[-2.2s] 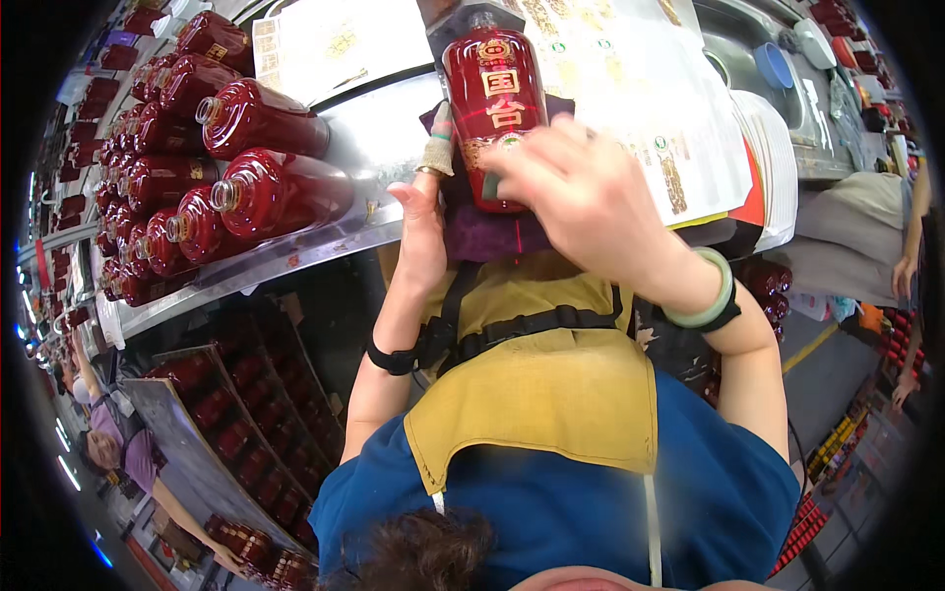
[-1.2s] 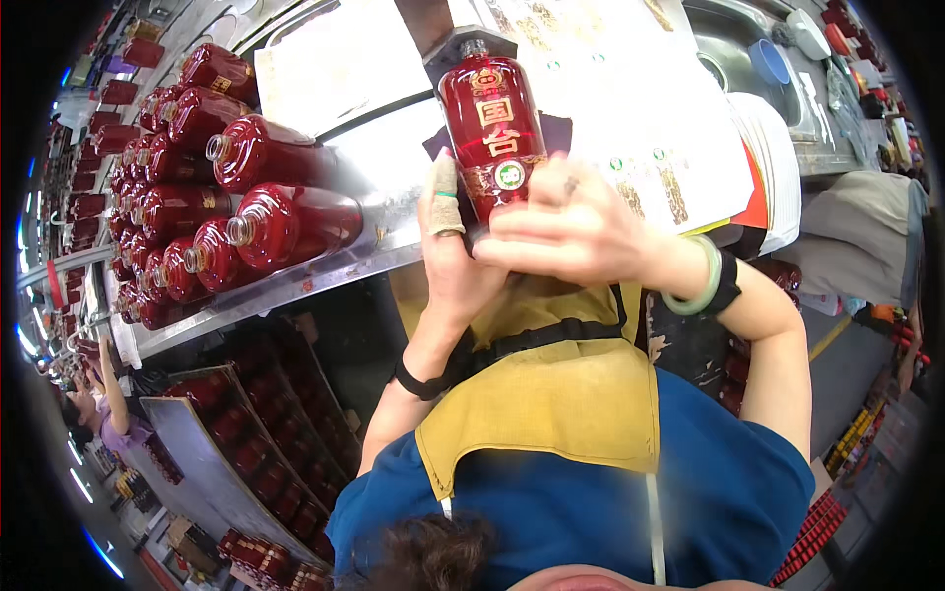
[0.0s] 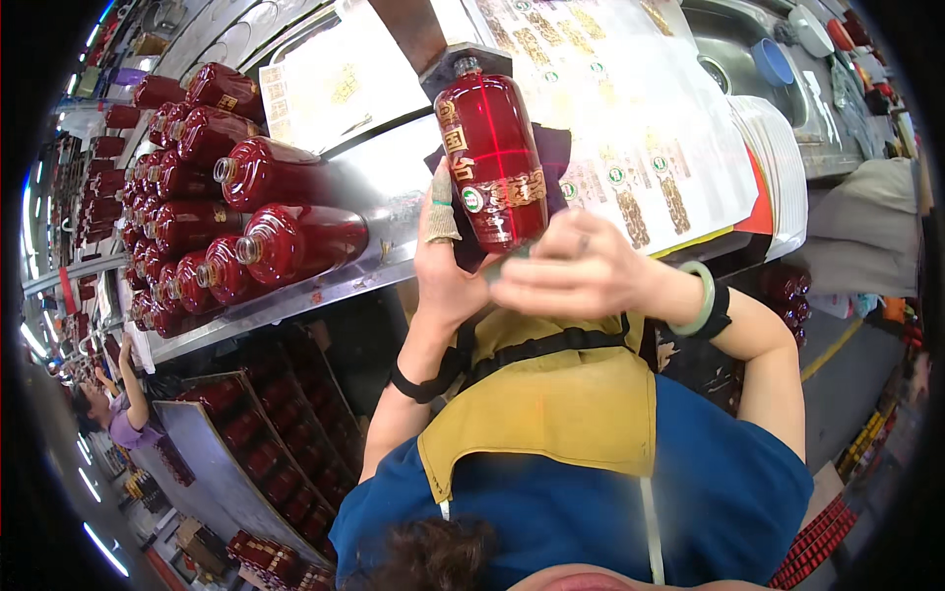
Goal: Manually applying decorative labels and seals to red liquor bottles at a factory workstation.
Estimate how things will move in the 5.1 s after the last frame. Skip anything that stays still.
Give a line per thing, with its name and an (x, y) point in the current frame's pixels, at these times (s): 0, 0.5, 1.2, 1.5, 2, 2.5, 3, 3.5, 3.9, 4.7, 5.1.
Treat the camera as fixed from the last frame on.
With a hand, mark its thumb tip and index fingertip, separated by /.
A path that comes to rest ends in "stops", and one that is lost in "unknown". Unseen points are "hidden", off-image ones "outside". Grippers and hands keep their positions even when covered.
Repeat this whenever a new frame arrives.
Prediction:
dark green scraper card: (502, 266) (522, 182) (532, 192) (579, 188) (574, 158) (522, 184) (490, 161) (511, 191) (524, 162) (530, 196) (501, 267)
left hand: (517, 241)/(444, 163) (514, 232)/(449, 167) (504, 240)/(456, 173) (496, 242)/(481, 172) (527, 247)/(533, 178) (496, 237)/(456, 174) (502, 235)/(452, 173) (501, 242)/(450, 172) (493, 234)/(452, 168) (501, 235)/(438, 164) (508, 234)/(467, 174)
right hand: (537, 271)/(511, 266) (542, 237)/(523, 227) (533, 178)/(539, 150) (587, 166)/(585, 154) (592, 156)/(588, 128) (556, 214)/(537, 205) (520, 207)/(509, 189) (530, 212)/(517, 197) (550, 193)/(532, 181) (553, 232)/(531, 218) (550, 258)/(525, 249)

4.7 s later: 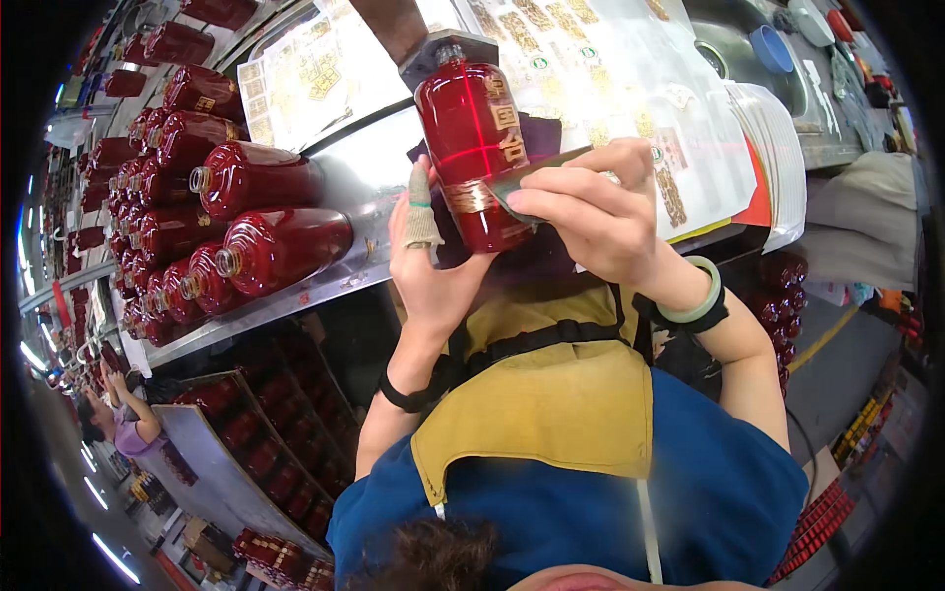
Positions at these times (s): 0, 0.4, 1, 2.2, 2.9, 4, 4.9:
dark green scraper card: (520, 192) (490, 266) (468, 162) (524, 257) (503, 248) (563, 219) (593, 199)
left hand: (492, 229)/(424, 158) (499, 228)/(454, 168) (505, 230)/(439, 168) (493, 239)/(462, 192) (483, 235)/(442, 186) (493, 226)/(439, 164) (387, 85)/(363, 85)
right hand: (544, 229)/(521, 215) (541, 255)/(515, 248) (500, 163)/(487, 144) (548, 260)/(528, 258) (535, 256)/(514, 235) (574, 225)/(572, 210) (535, 204)/(548, 169)

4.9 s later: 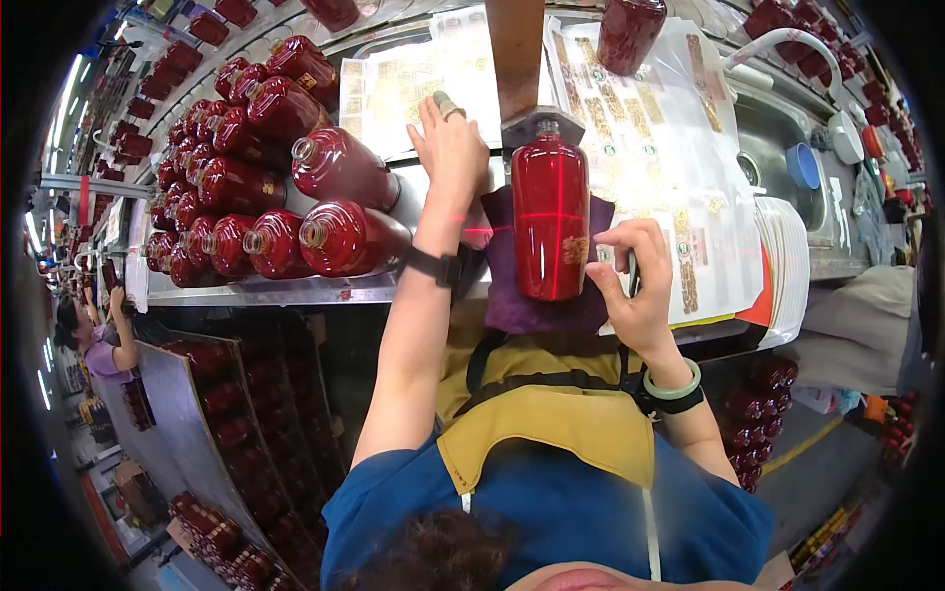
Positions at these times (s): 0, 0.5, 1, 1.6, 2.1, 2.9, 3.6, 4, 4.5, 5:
dark green scraper card: (632, 273) (610, 293) hidden hidden (608, 205) (613, 207) (616, 208) (614, 207) (617, 220) (581, 267)
square gold four-character decal: hidden (442, 118) (481, 149) (553, 214) (556, 212) (557, 205) (557, 203) (554, 202) (556, 201) hidden
left hand: (473, 127)/(451, 120) (457, 150)/(460, 142) (476, 157)/(449, 121) (551, 213)/(522, 154) (546, 208)/(530, 173) (545, 195)/(529, 165) (547, 195)/(523, 161) (542, 192)/(524, 161) (533, 190)/(521, 159) unknown
right hand: (585, 267)/(603, 241) (563, 287)/(581, 260) (539, 309)/(521, 286) (588, 259)/(600, 232) (559, 200)/(579, 155) (568, 196)/(585, 155) (567, 203)/(586, 156) (565, 202)/(585, 155) (613, 194)/(609, 163) (584, 244)/(584, 227)

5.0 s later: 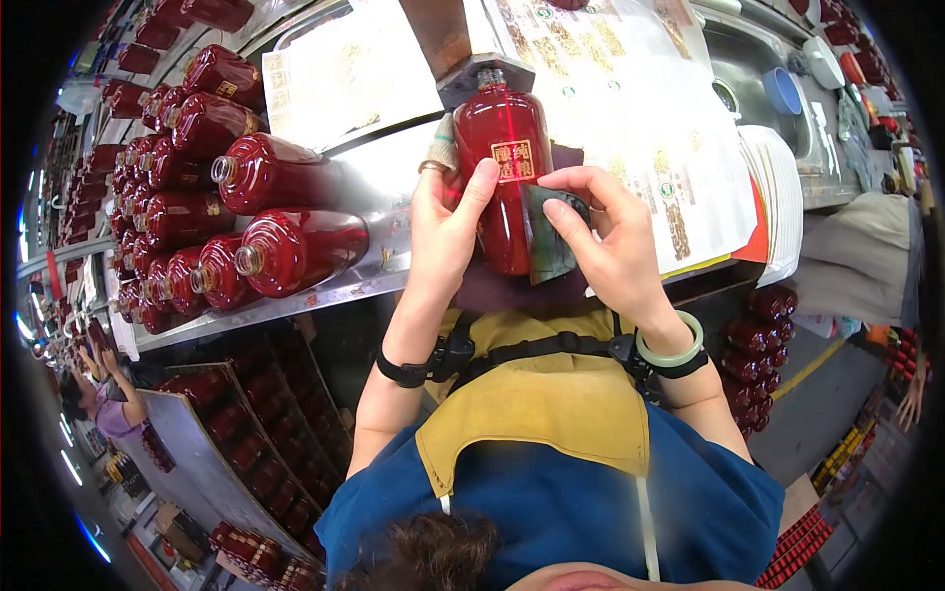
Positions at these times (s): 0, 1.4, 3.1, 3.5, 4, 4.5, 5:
dark green scraper card: (551, 232) (577, 159) (452, 111) (511, 153) (444, 93) (581, 44) (664, 101)
right hand: (550, 206)/(547, 186) (533, 158)/(543, 156) (491, 113)/(474, 100) (540, 170)/(515, 157) (497, 113)/(476, 97) (585, 50)/(587, 21) (672, 99)/(679, 72)

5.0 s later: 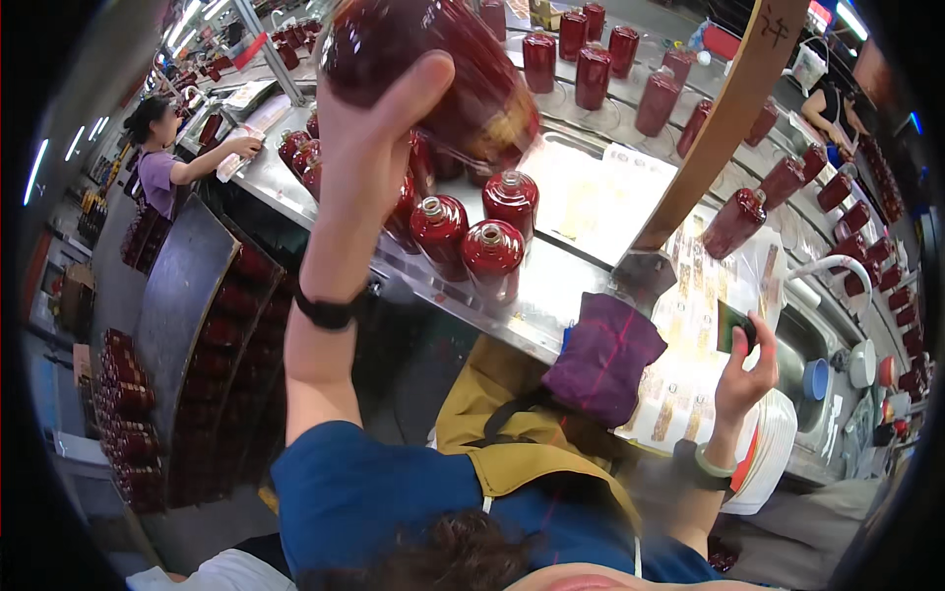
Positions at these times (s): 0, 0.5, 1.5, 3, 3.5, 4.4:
red liquor bottle: (436, 77) (445, 149) stops
red liquor bottle: (493, 260) (493, 260) (496, 282) (619, 325) (619, 326) (633, 320)
dark green scraper card: (734, 328) (731, 347) (669, 349) (622, 381) (631, 381) (698, 337)
left hand: (443, 79)/(414, 27) (465, 151)/(436, 103) (518, 299)/(506, 243) (612, 221)/(616, 215) (596, 258)/(596, 253) (612, 370)/(611, 277)
right hand: (738, 329)/(750, 314) (736, 344)/(747, 333) (680, 349)/(678, 331) (593, 383)/(655, 329) (594, 386)/(657, 329) (676, 317)/(678, 311)

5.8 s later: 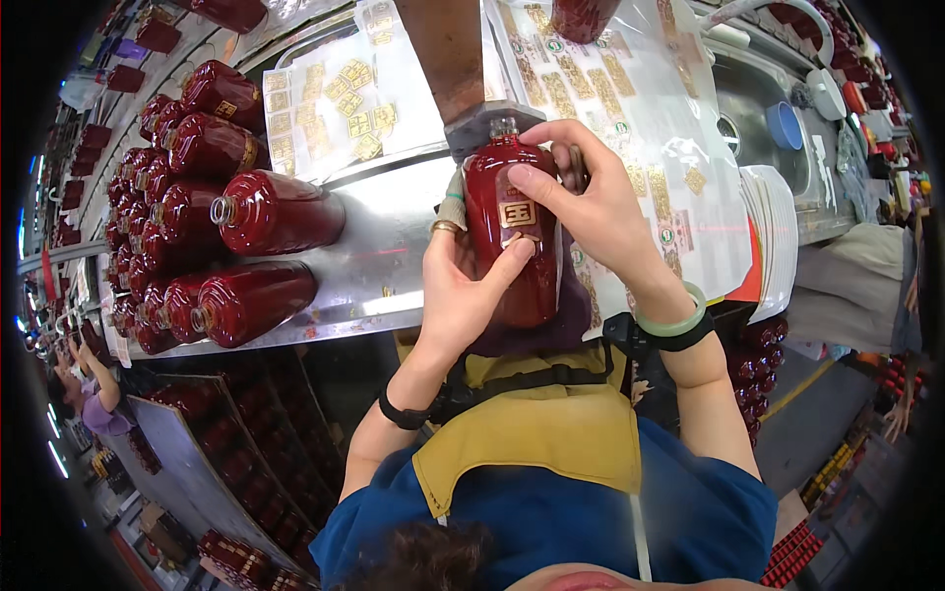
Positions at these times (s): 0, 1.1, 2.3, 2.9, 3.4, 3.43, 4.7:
dark green scraper card: hidden (587, 213) (587, 214) (582, 173) (527, 156) (506, 181) hidden
left hand: (527, 242)/(483, 182) (496, 213)/(463, 167) (503, 215)/(466, 167) (521, 226)/(468, 165) (522, 228)/(468, 165) (523, 228)/(468, 164) (399, 216)/(442, 179)
right hand: (515, 178)/(526, 149) (534, 211)/(550, 154) (528, 217)/(546, 159) (518, 174)/(531, 156) (548, 153)/(533, 123) (543, 157)/(521, 133) (520, 282)/(507, 275)

